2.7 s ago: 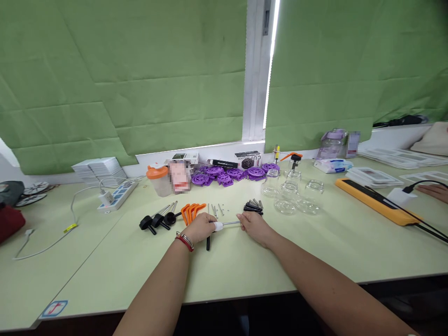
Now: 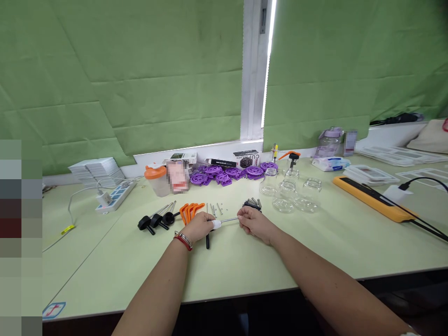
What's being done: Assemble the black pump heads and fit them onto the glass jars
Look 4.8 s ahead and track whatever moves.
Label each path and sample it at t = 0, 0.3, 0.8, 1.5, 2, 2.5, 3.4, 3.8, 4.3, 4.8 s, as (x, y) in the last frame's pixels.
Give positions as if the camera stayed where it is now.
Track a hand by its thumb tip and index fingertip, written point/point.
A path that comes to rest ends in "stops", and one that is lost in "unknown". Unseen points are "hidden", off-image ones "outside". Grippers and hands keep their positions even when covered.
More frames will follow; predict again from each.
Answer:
black pump head with tube: (208, 238) (207, 238) (208, 238) (208, 237) (207, 238) (207, 238) (207, 237) (207, 237) (206, 234) (126, 219)
left hand: (223, 224)/(215, 231) (223, 225)/(214, 231) (223, 225)/(215, 231) (223, 225)/(213, 230) (223, 225)/(214, 231) (224, 225)/(214, 230) (223, 225)/(214, 231) (223, 225)/(214, 231) (218, 219)/(210, 224) (129, 205)/(125, 214)

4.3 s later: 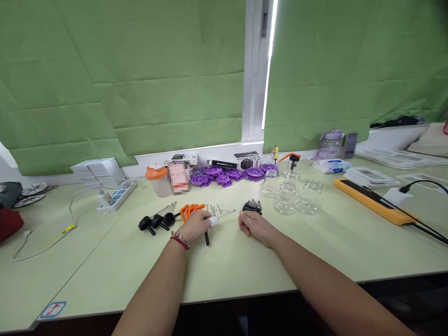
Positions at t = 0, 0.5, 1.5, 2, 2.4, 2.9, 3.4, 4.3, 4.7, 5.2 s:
black pump head with tube: (206, 235) (127, 220) hidden hidden hidden (140, 222) stops
black pump stem: hidden hidden hidden hidden hidden (250, 218) (250, 217) (234, 225) (230, 222) (219, 218)
left hand: (218, 220)/(211, 226) (130, 205)/(126, 214) unknown
right hand: (239, 212)/(241, 225) (238, 212)/(241, 227) (238, 213)/(241, 227) (239, 213)/(241, 227) (245, 205)/(247, 217) (254, 212)/(254, 213) (252, 222)/(249, 217) (240, 227)/(238, 227) (240, 224)/(236, 226) (256, 205)/(251, 205)

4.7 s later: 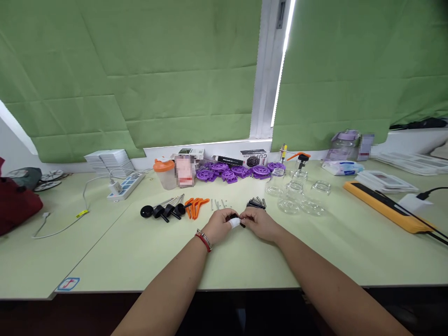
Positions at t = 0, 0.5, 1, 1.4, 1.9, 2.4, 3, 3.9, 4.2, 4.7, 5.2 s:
black pump stem: (233, 217) (222, 211) (223, 209) (220, 208) (221, 208) (222, 209) stops
small metal spring: hidden hidden hidden hidden hidden hidden hidden (265, 201) (258, 201) (245, 201) (232, 201)
left hand: (236, 222)/(241, 220) (227, 217)/(228, 215) (227, 215)/(227, 213) (225, 214)/(225, 212) (226, 214)/(226, 212) (227, 215)/(226, 213) stops
right hand: (243, 219)/(239, 221) (260, 201)/(255, 201) (258, 202)/(253, 202) (257, 203)/(254, 203) (257, 203)/(254, 203) (255, 201)/(252, 203) (255, 201)/(254, 204) (229, 206)/(225, 208) (250, 193)/(246, 193) (271, 204)/(266, 202) (231, 204)/(228, 195)

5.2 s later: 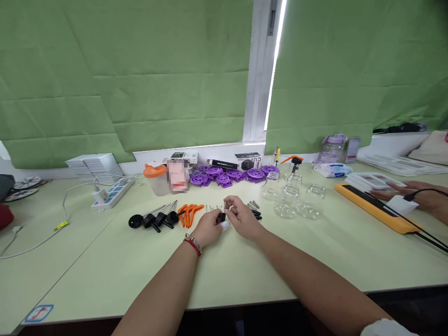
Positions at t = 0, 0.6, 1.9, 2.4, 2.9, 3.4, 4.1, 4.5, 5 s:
black pump stem: (221, 217) (222, 216) (208, 238) (205, 240) hidden hidden hidden hidden hidden
black pump stem: hidden (255, 219) (249, 218) (244, 221) (229, 222) (223, 223) stops
left hand: (225, 224)/(223, 223) (223, 224)/(224, 222) (204, 227)/(206, 228) (206, 230)/(207, 230) (233, 227)/(237, 223) (229, 224)/(229, 223) (230, 227)/(228, 225) (230, 227)/(228, 225) (231, 227)/(232, 228)
right hand: (228, 212)/(224, 202) (225, 218)/(222, 214) (254, 221)/(253, 218) (248, 224)/(246, 223) (233, 226)/(230, 227) (256, 205)/(252, 205) (250, 205)/(247, 206) (250, 206)/(247, 207) (242, 201)/(238, 204)

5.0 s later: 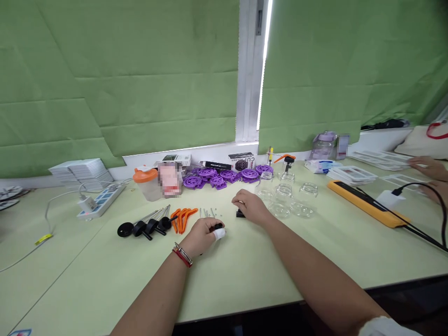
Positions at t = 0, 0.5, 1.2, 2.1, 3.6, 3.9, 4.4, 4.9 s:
left hand: (225, 231)/(226, 232) (224, 230)/(226, 232) (223, 230)/(224, 233) (224, 231)/(224, 233) (225, 232)/(226, 234) (223, 232)/(224, 236) (221, 230)/(225, 231) (210, 222)/(213, 224)
right hand: (236, 203)/(232, 206) (224, 221)/(217, 225) (254, 203)/(248, 201) (255, 206)/(252, 208) (232, 204)/(230, 200) (221, 219)/(218, 214) (226, 231)/(218, 227) (216, 245)/(211, 224)

